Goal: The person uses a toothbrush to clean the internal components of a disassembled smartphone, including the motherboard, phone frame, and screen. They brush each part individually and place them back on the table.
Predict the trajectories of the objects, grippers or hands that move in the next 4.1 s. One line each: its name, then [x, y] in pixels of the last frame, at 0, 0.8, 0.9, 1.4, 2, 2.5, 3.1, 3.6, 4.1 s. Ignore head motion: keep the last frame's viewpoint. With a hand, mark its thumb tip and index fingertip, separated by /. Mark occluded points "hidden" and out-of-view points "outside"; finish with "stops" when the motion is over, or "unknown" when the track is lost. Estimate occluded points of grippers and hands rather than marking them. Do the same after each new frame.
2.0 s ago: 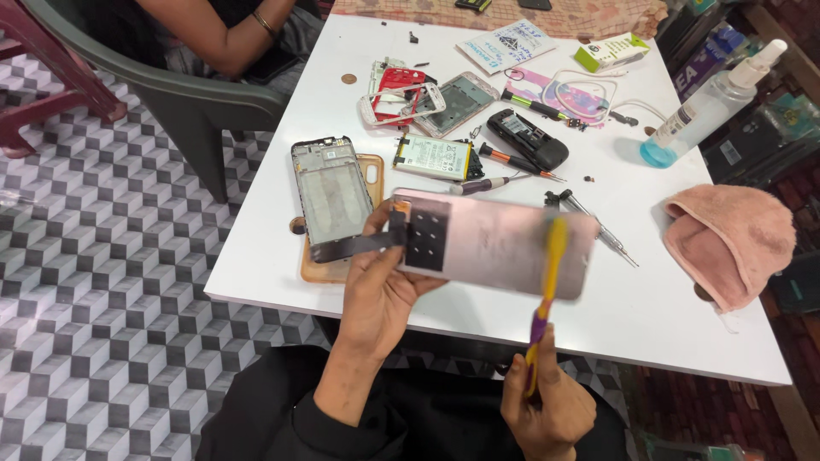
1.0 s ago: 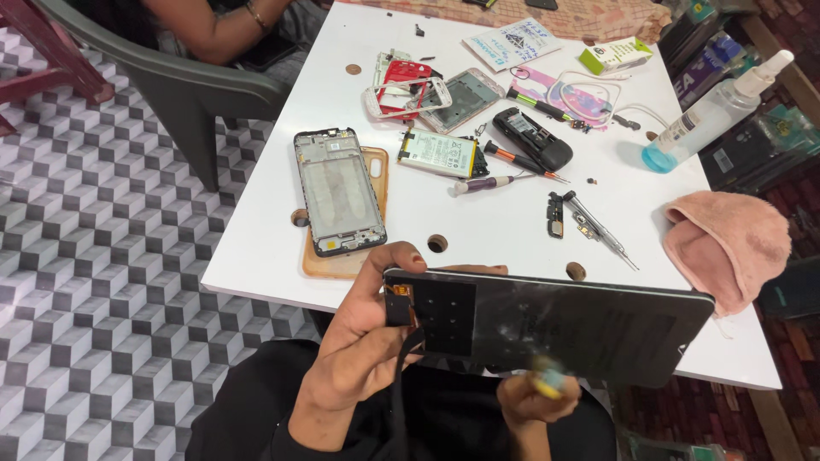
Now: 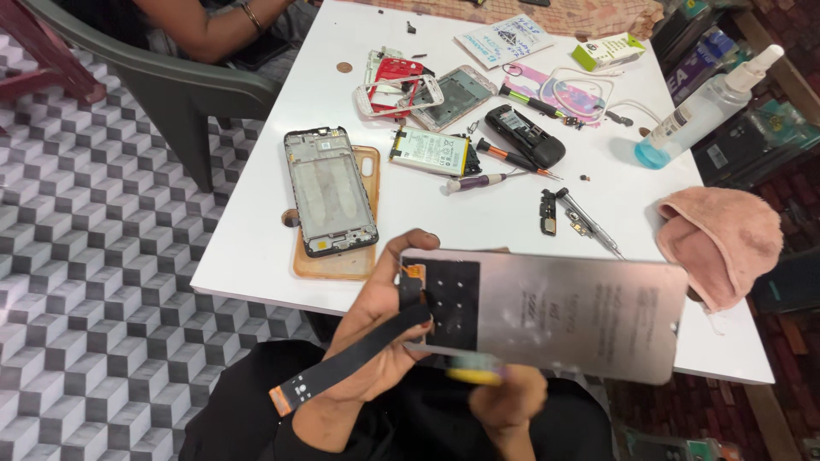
yellow and purple toothbrush: [482, 375] [481, 350] [489, 346] [469, 346] [490, 341] [451, 359] [451, 358] [486, 338] [463, 346]
phone screen with flex cable: [541, 311] [497, 201] [469, 196] [375, 183] [399, 191] [421, 203] [420, 196] [406, 194] [424, 193]
left hand: [428, 316]/[435, 231] [432, 317]/[386, 285] [431, 312]/[380, 289] [411, 299]/[409, 222] [430, 309]/[369, 210] [430, 325]/[384, 219] [437, 317]/[401, 215] [429, 313]/[382, 213] [433, 310]/[376, 208]
right hand: [500, 374]/[525, 368] [491, 353]/[492, 344] [492, 351]/[491, 340] [474, 352]/[465, 340] [469, 356]/[466, 348] [458, 366]/[459, 355] [461, 362]/[468, 353] [466, 351]/[462, 345] [465, 359]/[461, 342]

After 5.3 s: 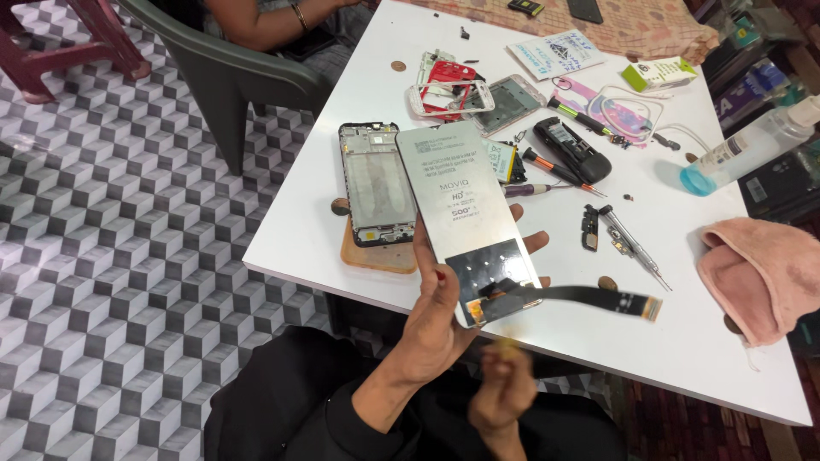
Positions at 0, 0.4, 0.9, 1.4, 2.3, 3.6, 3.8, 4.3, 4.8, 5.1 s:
yellow and purple toothbrush: [506, 352] [643, 396] [690, 406] [645, 366] [721, 336] [676, 294] stops
phone screen with flex cable: [466, 218] [533, 257] [527, 271] [519, 279] stops
grey metal phone frame: [378, 183] [378, 183] [378, 183] [380, 177] [409, 157] [518, 200] [526, 201] [576, 276] [542, 270] [536, 270]
left hand: [448, 267]/[435, 188] [528, 278]/[531, 221] [499, 276]/[513, 244] [423, 239]/[407, 209] [351, 212]/[357, 184] [399, 218]/[448, 204] [402, 221]/[448, 207] [527, 339]/[534, 300] [522, 339]/[496, 322] [496, 283]/[504, 268]
right hand: [501, 360]/[494, 350] [594, 391]/[586, 370] [638, 406]/[623, 384] [629, 383]/[619, 358] [693, 400]/[730, 366] [688, 372]/[678, 369] [686, 370]/[683, 356] [504, 360]/[509, 351] [475, 369]/[476, 355] [485, 373]/[478, 356]

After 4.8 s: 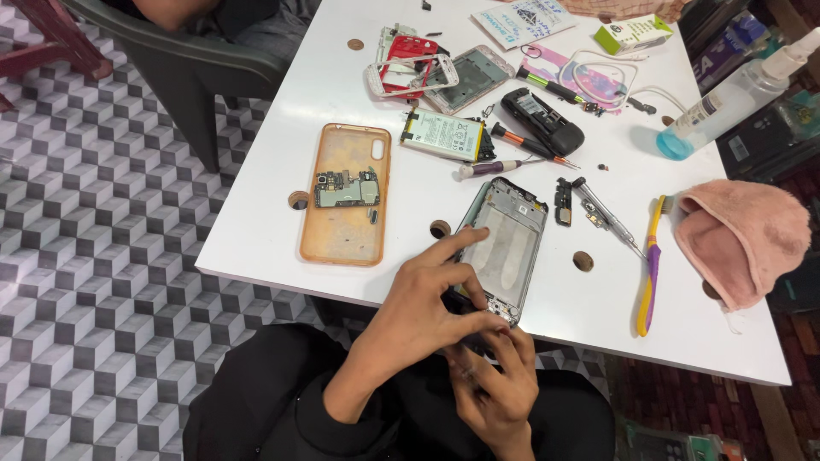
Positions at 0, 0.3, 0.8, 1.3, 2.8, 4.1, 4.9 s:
grey metal phone frame: [504, 251] [496, 252] [499, 243] [546, 231] [541, 273] [542, 282] [490, 245]
left hand: [498, 321]/[471, 306] [467, 266]/[475, 250] [465, 267]/[460, 227] [467, 292]/[457, 219] [461, 330]/[464, 253] [457, 331]/[469, 258] [455, 269]/[451, 228]
right hand: [455, 354]/[454, 340] [465, 357]/[455, 341] [446, 365]/[436, 349] [489, 361]/[486, 336] [474, 364]/[467, 352] [470, 366]/[465, 354] [533, 349]/[519, 344]

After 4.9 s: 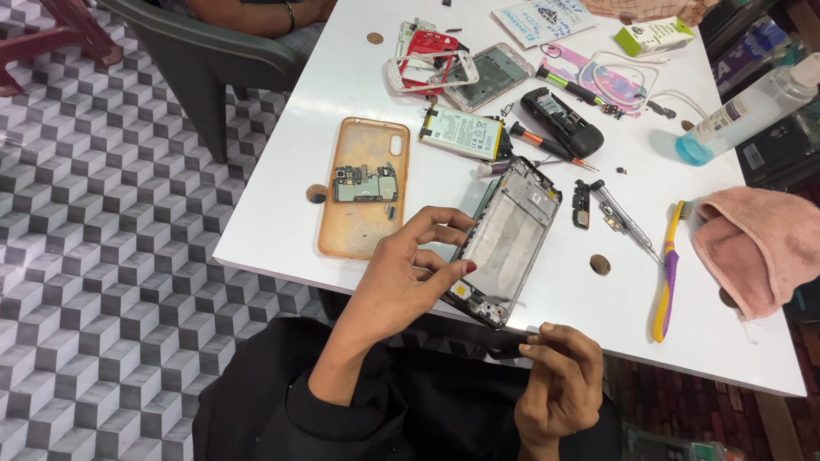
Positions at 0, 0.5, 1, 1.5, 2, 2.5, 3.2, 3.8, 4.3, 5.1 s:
phone screen with flex cable: [484, 209] [484, 209] [469, 221] [463, 232] [503, 268] [510, 277] [503, 252] [497, 243] hidden hidden
grey metal phone frame: [505, 243] [495, 244] [516, 245] [505, 261] [510, 268] [517, 278] [527, 284] [521, 284] [511, 264] [507, 253]
left hand: [468, 267]/[465, 225] [459, 252]/[458, 224] [492, 316]/[495, 284] [495, 333]/[483, 233] [493, 357]/[503, 273] [497, 365]/[508, 285] [498, 373]/[495, 326] [496, 373]/[485, 329] [479, 348]/[479, 311] [499, 314]/[516, 270]
right hand: [543, 348]/[530, 344] [539, 346]/[525, 343] [508, 336]/[531, 309] [522, 338]/[531, 327] [519, 355]/[517, 336] [509, 360]/[517, 334] [529, 366]/[531, 365] [540, 366]/[553, 355] [515, 343]/[528, 325] [516, 332]/[517, 327]

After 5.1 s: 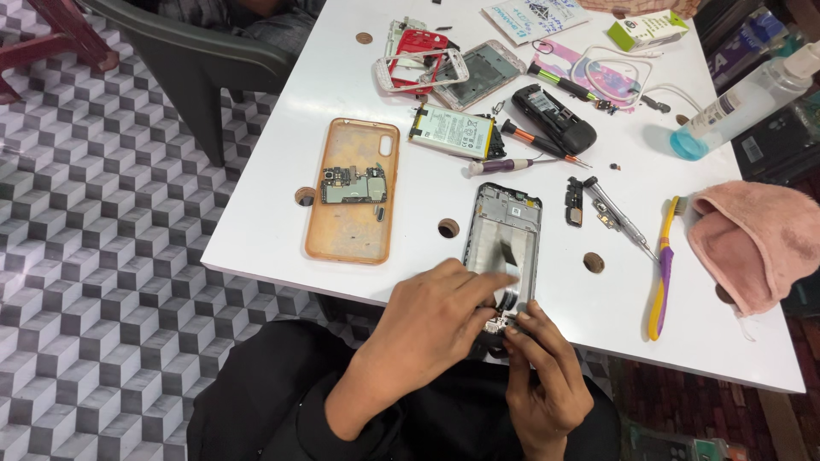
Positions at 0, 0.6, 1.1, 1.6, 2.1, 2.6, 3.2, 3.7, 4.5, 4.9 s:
orange phone case: [352, 191] [352, 191] [352, 191] [361, 190] [378, 189] [380, 190] [388, 198] stops
green phone motherboard: [354, 186] [354, 186] [354, 186] [359, 184] [376, 184] [377, 185] [385, 193] stops
left hand: [493, 315]/[509, 271] [487, 313]/[508, 258] [409, 252]/[403, 213] [357, 232]/[337, 199] [376, 236]/[358, 199] [378, 238]/[362, 201] [372, 247]/[368, 213] [370, 239]/[357, 212] [342, 233]/[351, 197] [335, 233]/[345, 199]

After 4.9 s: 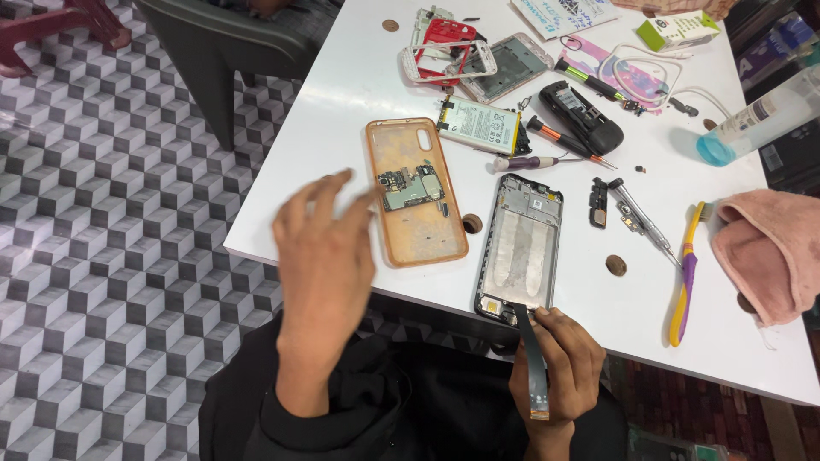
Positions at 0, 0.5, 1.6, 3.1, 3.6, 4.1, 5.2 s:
white phone battery with yellow edges: [479, 125] [479, 125] [479, 125] [524, 196] [543, 226] [590, 224] [550, 241]
left hand: [360, 225]/[371, 190] [392, 239]/[396, 215] [430, 231]/[411, 178] [492, 255]/[480, 240] [487, 252]/[476, 244] [490, 266]/[500, 240] [505, 337]/[515, 272]
right hand: [524, 327]/[531, 322] [556, 336]/[563, 332] [611, 223]/[619, 202] [520, 147]/[515, 120] [542, 200]/[538, 174] [606, 229]/[619, 209] [556, 254]/[604, 197]

